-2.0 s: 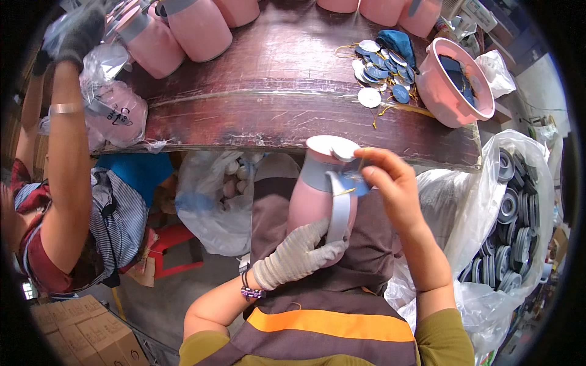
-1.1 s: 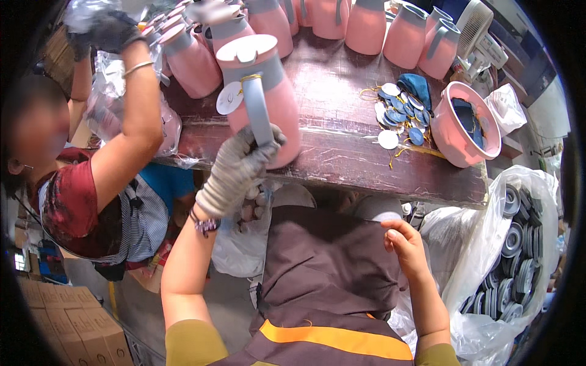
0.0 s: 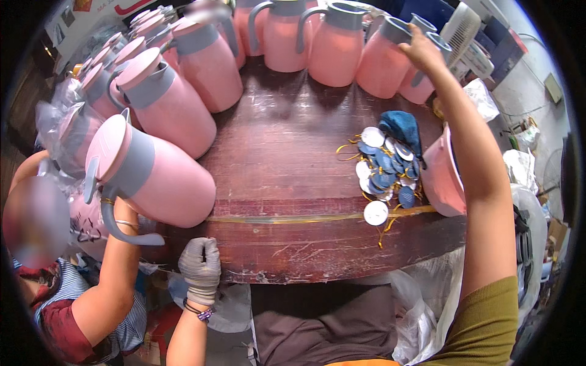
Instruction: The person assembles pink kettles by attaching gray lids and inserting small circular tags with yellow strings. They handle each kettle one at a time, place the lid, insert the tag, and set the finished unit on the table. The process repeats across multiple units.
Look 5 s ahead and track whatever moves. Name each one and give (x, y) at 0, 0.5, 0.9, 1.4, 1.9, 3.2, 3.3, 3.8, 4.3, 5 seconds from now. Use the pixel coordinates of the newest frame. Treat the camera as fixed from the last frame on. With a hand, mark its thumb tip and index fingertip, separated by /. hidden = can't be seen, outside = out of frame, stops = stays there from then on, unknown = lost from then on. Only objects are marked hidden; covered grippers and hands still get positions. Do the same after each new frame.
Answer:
pink kettle with gray handle: (383, 62) (436, 112) (307, 317) (368, 332) (365, 334) outside outside outside (348, 348) (359, 347)
gray round base cover: hidden hidden (493, 211) (493, 211) (494, 216) (374, 347) (378, 343) (379, 359) (397, 345) hidden
left hand: (212, 241)/(211, 246) (199, 238)/(210, 241) (234, 317)/(253, 327) (330, 344)/(319, 345) (326, 349)/(321, 349) (314, 346)/(305, 338) (332, 363)/(322, 354) (292, 348)/(285, 348) outside/(276, 348) (328, 355)/(329, 339)
right hand: (401, 43)/(408, 29) (432, 169)/(438, 164) (454, 277)/(454, 273) (493, 231)/(494, 232) (499, 217)/(496, 221) (382, 365)/(377, 360) (384, 357)/(380, 354) outside/(381, 359) (377, 324)/(362, 320) (366, 306)/(380, 292)

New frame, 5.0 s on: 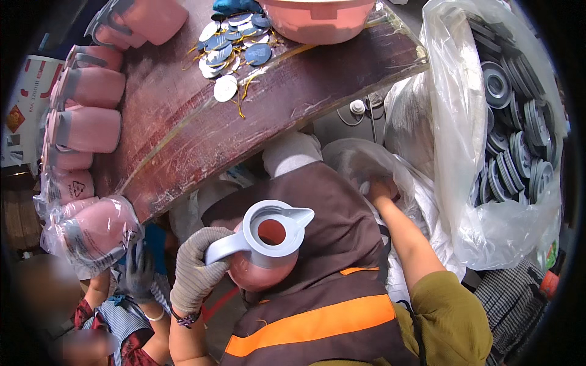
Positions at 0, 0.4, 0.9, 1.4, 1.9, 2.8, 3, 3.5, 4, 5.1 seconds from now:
pink kettle with gray handle: (266, 247) (276, 241) (244, 258) (241, 250) (237, 271) (241, 235) (246, 254) (231, 252) (221, 241) (207, 254)
round tag with yellow string: (225, 88) (225, 88) (225, 88) (225, 88) (225, 88) (225, 88) (225, 88) (225, 88) (233, 85) (230, 252)
pink lid with gray lever: hidden (356, 177) (287, 238) (271, 207) (252, 267) (240, 196) (255, 239) (230, 229) (193, 196) (179, 206)
left hand: (230, 260)/(229, 240) (257, 256)/(252, 240) (266, 282)/(260, 261) (281, 296)/(283, 273) (221, 263)/(220, 246) (294, 288)/(307, 286) (255, 307)/(271, 305) (238, 291)/(258, 282) (228, 244)/(245, 236) (200, 260)/(191, 253)
right hand: (362, 196)/(372, 175) (351, 197)/(373, 157) (284, 266)/(270, 212) (264, 234)/(253, 193) (290, 278)/(246, 245) (274, 245)/(244, 209) (269, 271)/(230, 229) (244, 264)/(210, 227) (234, 91)/(240, 66) (234, 251)/(209, 239)

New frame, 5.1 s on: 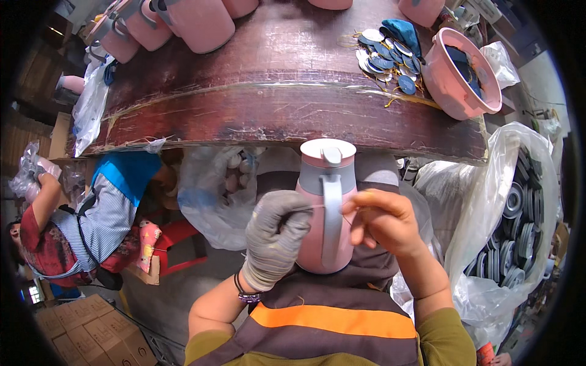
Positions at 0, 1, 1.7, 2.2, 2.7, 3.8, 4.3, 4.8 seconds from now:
pink kettle with gray handle: (325, 212) (316, 215) (174, 84) (126, 93) stops
pink kettle with gray handle: (330, 4) (330, 4) (330, 4) (330, 4) outside (357, 141) (414, 185) (389, 195)
round tag with yellow string: (364, 220) (379, 148) (127, 94) hidden hidden hidden hidden hidden
gray round base cover: hidden hidden hidden hidden hidden (503, 257) (487, 208) (440, 208)
pink lid with gray lever: (328, 150) (313, 141) (129, 29) outside hidden hidden hidden hidden
left hand: (305, 215)/(303, 203) (312, 283)/(317, 269) (184, 110)/(190, 96) (218, 57)/(213, 59) outside (224, 56)/(257, 57) (307, 135)/(325, 135) (293, 168)/(311, 164)
right hand: (368, 220)/(355, 198) (392, 154)/(387, 139) (373, 188)/(364, 181) (372, 189)/(364, 188) (371, 181)/(362, 181) (497, 262)/(506, 260) (479, 238)/(488, 227) (431, 248)/(433, 226)

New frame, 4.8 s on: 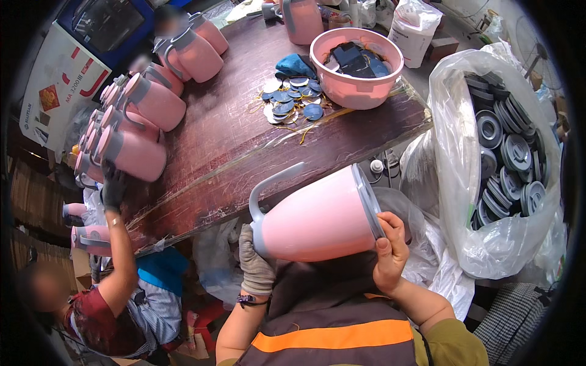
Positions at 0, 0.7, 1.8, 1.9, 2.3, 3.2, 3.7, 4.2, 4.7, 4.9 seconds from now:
pink kettle with gray handle: (313, 218) (296, 227) (303, 237) (317, 242) (311, 240) (308, 232) (308, 228) (314, 232) (301, 229) (287, 241)
gray round base cover: (369, 203) (366, 221) (369, 232) (382, 238) (368, 237) (360, 225) (353, 216) (368, 223) (366, 240) hidden
left hand: (244, 229)/(261, 219) (219, 238)/(229, 209) (237, 246)/(238, 217) (246, 246)/(252, 220) (238, 233)/(252, 218) (241, 230)/(258, 222) (245, 228)/(260, 222) (246, 230)/(262, 219) (255, 243)/(244, 215) (239, 238)/(229, 221)
right hand: (377, 241)/(374, 221) (379, 226)/(365, 206) (381, 186)/(357, 183) (376, 182)/(345, 186) (376, 196)/(356, 184) (390, 197)/(379, 182) (398, 182)/(384, 171) (370, 225)/(364, 196) (360, 233)/(357, 224) (383, 212)/(377, 217)

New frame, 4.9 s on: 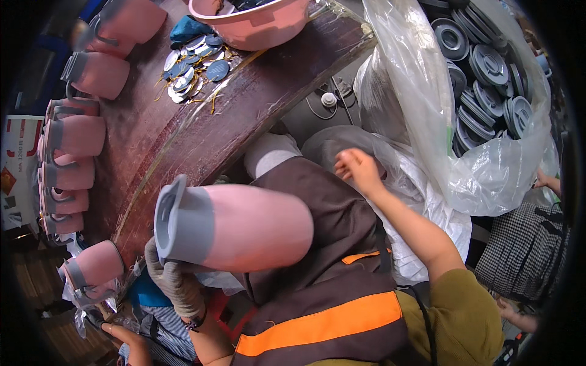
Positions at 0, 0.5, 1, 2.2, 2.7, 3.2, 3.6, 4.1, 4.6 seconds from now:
pink kettle with gray handle: (236, 227) (260, 228) (267, 225) (229, 250) (248, 247) (241, 259) (224, 250) (213, 243) (221, 240)
round tag with yellow string: (217, 70) (217, 70) (217, 70) (217, 70) (217, 70) (217, 70) (217, 70) (223, 69) (249, 133)
pink lid with gray lever: hidden hidden (299, 188) (245, 215) (264, 186) (248, 256) (233, 203) (185, 202) (188, 198)
left hand: (177, 252)/(164, 235) (234, 252)/(225, 246) (267, 241)/(257, 233) (237, 267)/(231, 251) (294, 261)/(271, 236) (231, 238)/(229, 225) (262, 264)/(270, 251) (221, 246)/(236, 232) (202, 246)/(224, 237)
right hand: (342, 157)/(337, 162) (361, 176)/(367, 162) (313, 215)/(291, 159) (297, 245)/(252, 207) (271, 214)/(262, 166) (274, 279)/(239, 254) (245, 227)/(215, 194) (228, 74)/(228, 63) (268, 140)/(253, 131)

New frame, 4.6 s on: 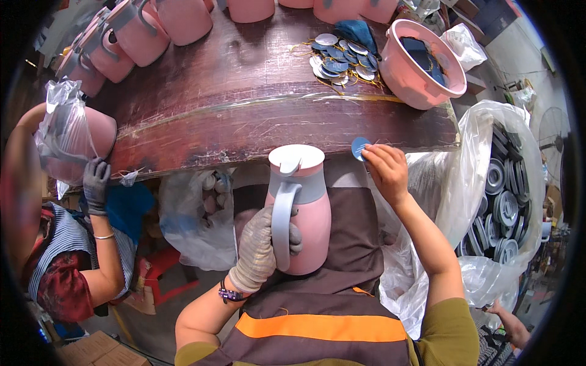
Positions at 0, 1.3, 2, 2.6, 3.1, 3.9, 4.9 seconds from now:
pink kettle with gray handle: (298, 215) (298, 209) (303, 229) (311, 237) (312, 242) (320, 236) (295, 223)
round tag with yellow string: (361, 148) (303, 216) (353, 184) (349, 205) (341, 229) (330, 234) hidden
pink lid with gray lever: (297, 158) (307, 157) (311, 169) (324, 184) (320, 188) (329, 203) (310, 209)
left hand: (272, 209)/(292, 214) (288, 229)/(282, 212) (294, 259)/(300, 247) (318, 278)/(320, 269) (301, 270)/(298, 247) (281, 226)/(283, 215) (271, 230)/(273, 213)
right hand: (368, 163)/(366, 149) (300, 226)/(293, 207) (368, 183)/(363, 180) (371, 205)/(365, 202) (347, 238)/(342, 233) (346, 238)/(337, 235) (318, 269)/(307, 265)

